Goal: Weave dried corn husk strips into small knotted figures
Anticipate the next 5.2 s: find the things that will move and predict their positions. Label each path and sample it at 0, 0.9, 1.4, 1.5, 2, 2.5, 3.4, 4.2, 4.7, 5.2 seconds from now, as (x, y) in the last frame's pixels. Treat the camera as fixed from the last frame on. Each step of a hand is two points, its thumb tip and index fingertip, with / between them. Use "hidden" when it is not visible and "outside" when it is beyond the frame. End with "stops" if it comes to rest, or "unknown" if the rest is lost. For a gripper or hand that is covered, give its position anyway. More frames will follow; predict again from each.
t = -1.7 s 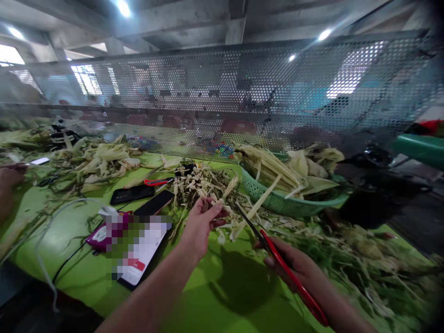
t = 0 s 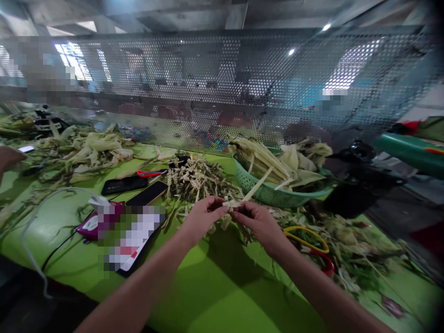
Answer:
knotted corn husk figure: (229, 206) (223, 206) (225, 207) (225, 208) (223, 206) (224, 208) (222, 208) stops
left hand: (227, 206)/(228, 204) (224, 202)/(219, 204) (230, 207)/(227, 207) (230, 207)/(226, 209) (228, 208)/(227, 207) (229, 211)/(226, 209) (224, 207)/(221, 204) stops
right hand: (231, 212)/(232, 214) (229, 219)/(231, 218) (228, 217)/(233, 221) (228, 217)/(233, 222) (228, 222)/(229, 219) (235, 212)/(233, 209) (231, 214)/(235, 220) (230, 217)/(228, 216) (237, 213)/(235, 214) (230, 218)/(227, 207)

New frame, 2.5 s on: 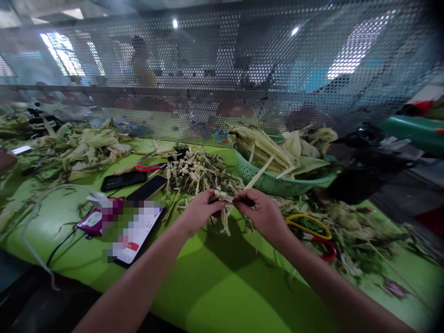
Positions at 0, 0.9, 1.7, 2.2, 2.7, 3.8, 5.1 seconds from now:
left hand: (230, 202)/(227, 200) (225, 198)/(221, 196) (226, 196)/(222, 196) (226, 195)/(221, 195) (224, 199)/(221, 195) (225, 197)/(220, 196) (233, 213)/(228, 217)
right hand: (236, 203)/(234, 200) (232, 205)/(236, 211) (231, 208)/(229, 207) (238, 204)/(236, 205) (231, 210)/(227, 198) (230, 213)/(231, 217) (231, 205)/(231, 202)

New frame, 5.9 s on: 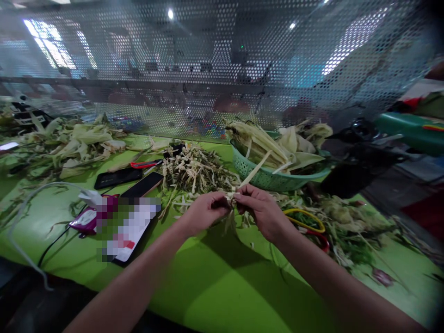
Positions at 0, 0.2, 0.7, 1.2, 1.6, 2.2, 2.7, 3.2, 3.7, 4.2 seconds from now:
knotted corn husk figure: (230, 198) (231, 197) (229, 199) (224, 194) (224, 195) (225, 196) (222, 200) (228, 196) (223, 196) (221, 193)
left hand: (229, 212)/(231, 209) (232, 207)/(232, 204) (234, 209)/(231, 207) (225, 194)/(224, 196) (225, 194)/(220, 196) (226, 193)/(221, 197) (223, 193)/(219, 201) (226, 196)/(223, 201) (226, 197)/(223, 197) (223, 192)/(221, 196)
right hand: (235, 194)/(239, 199) (237, 192)/(241, 196) (234, 194)/(238, 198) (231, 195)/(228, 195) (225, 204)/(227, 203) (224, 204)/(226, 204) (223, 205)/(224, 207) (225, 203)/(224, 204) (222, 208)/(222, 206) (224, 205)/(228, 208)

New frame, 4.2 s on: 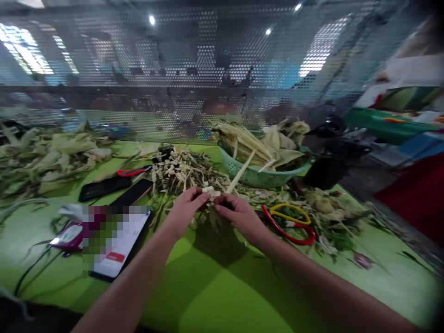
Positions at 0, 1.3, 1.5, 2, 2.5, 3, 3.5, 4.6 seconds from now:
left hand: (211, 194)/(210, 197) (215, 203)/(213, 204) (214, 201)/(213, 202) stops
right hand: (214, 207)/(217, 210) (215, 203)/(218, 209) (214, 203)/(215, 205) (212, 207)/(217, 211) (212, 210)/(216, 209) (212, 207)/(214, 208) (214, 204)/(216, 208) (208, 216)/(209, 216)

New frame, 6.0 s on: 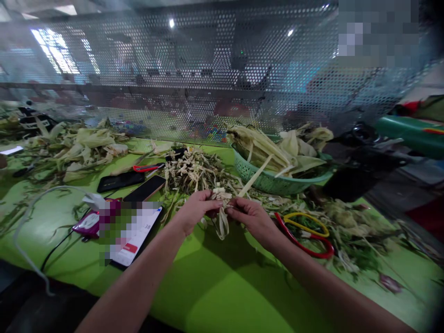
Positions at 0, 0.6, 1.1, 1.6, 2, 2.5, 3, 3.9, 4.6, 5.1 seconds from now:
scissors with red and yellow handles: (296, 230) (296, 230) (296, 230) (296, 230) (296, 230) (296, 230) (296, 230) (300, 227) (275, 232) (273, 230)
knotted corn husk figure: (222, 200) (223, 201) (224, 199) (228, 200) (227, 208) (232, 198) (223, 199) stops
left hand: (227, 203)/(225, 204) (227, 200)/(217, 208) (229, 203)/(224, 206) (233, 213)/(230, 207) (223, 219)/(223, 220) (231, 202)/(230, 204) (223, 199)/(222, 200) (221, 196)/(220, 198) (220, 198)/(221, 199) (222, 200)/(224, 199)
right hand: (226, 210)/(228, 215) (225, 212)/(226, 216) (229, 206)/(228, 204) (235, 200)/(233, 199) (228, 207)/(230, 207) (240, 196)/(241, 197) (275, 200)/(271, 200) (309, 234)/(294, 209) (270, 237)/(263, 213) (267, 236)/(260, 212)

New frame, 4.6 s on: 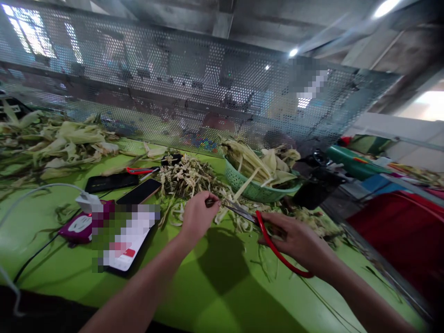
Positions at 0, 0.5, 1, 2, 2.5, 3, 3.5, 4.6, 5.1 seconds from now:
scissors with red and yellow handles: (267, 230) (264, 230) (273, 229) (286, 232) stops
knotted corn husk figure: (219, 203) (220, 203) (218, 202) (230, 202) (230, 207) (210, 200) (235, 204) (190, 169) (192, 168)
left hand: (218, 203)/(218, 203) (220, 205)/(221, 204) (220, 201)/(218, 202) (227, 208)/(226, 206) (223, 204)/(220, 206) (214, 192)/(210, 195) (234, 212)/(233, 208) (198, 171)/(196, 169) (214, 249)/(220, 232)
right hand: (260, 237)/(253, 217) (257, 236)/(251, 216) (263, 232)/(259, 217) (240, 199)/(237, 199) (247, 201)/(246, 205) (259, 195)/(258, 199) (244, 204)/(238, 200) (233, 211)/(232, 212) (244, 205)/(241, 204)

